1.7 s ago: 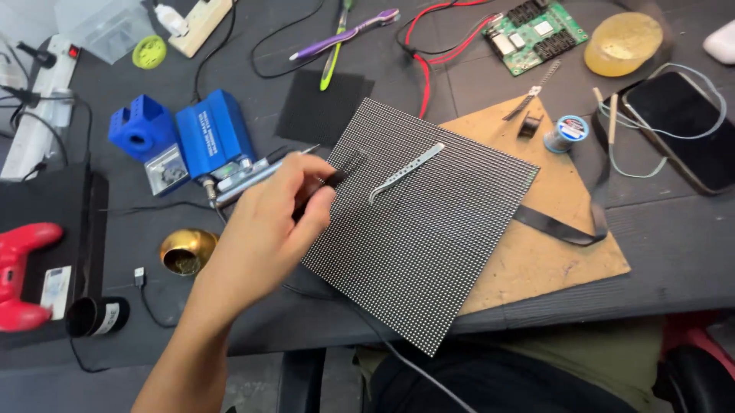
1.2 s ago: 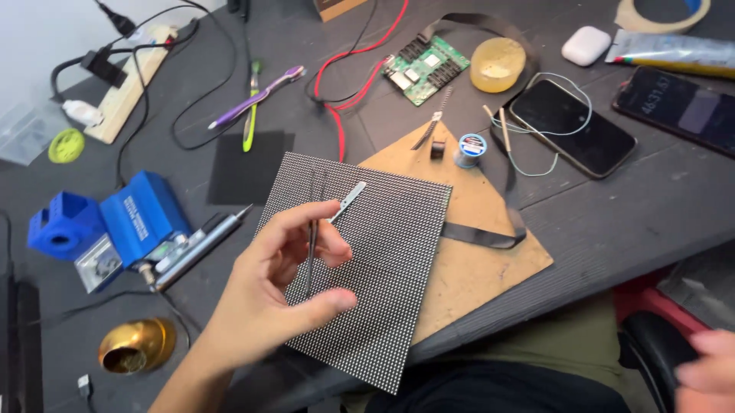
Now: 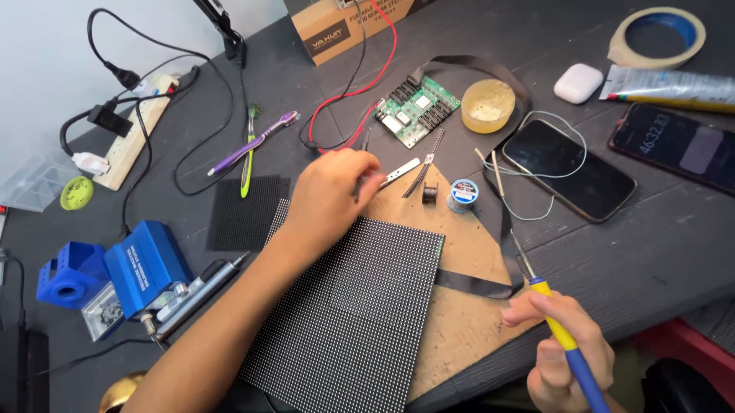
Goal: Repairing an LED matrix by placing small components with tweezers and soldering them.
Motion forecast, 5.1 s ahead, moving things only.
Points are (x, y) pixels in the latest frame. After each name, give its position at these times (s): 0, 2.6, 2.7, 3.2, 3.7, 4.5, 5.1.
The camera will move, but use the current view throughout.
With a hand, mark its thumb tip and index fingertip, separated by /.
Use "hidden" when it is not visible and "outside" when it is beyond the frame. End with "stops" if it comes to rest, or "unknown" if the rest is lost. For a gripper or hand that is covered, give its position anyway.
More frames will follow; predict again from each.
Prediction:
black tweezers: (362, 161) hidden hidden outside (368, 306) (387, 199) (377, 198)
yellow and blue soldering iron: (552, 313) hidden hidden (654, 320) (585, 303) (496, 282) (492, 280)

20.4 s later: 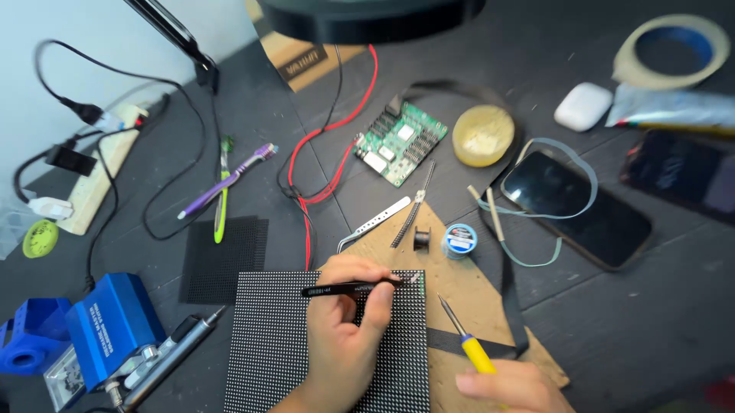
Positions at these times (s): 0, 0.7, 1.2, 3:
black tweezers: (350, 288) outside outside hidden
yellow and blue soldering iron: (478, 356) outside outside hidden
left hand: (383, 288)/(380, 279) outside outside unknown
right hand: outside/(472, 391) outside (398, 220)/(366, 210) (397, 193)/(384, 198)

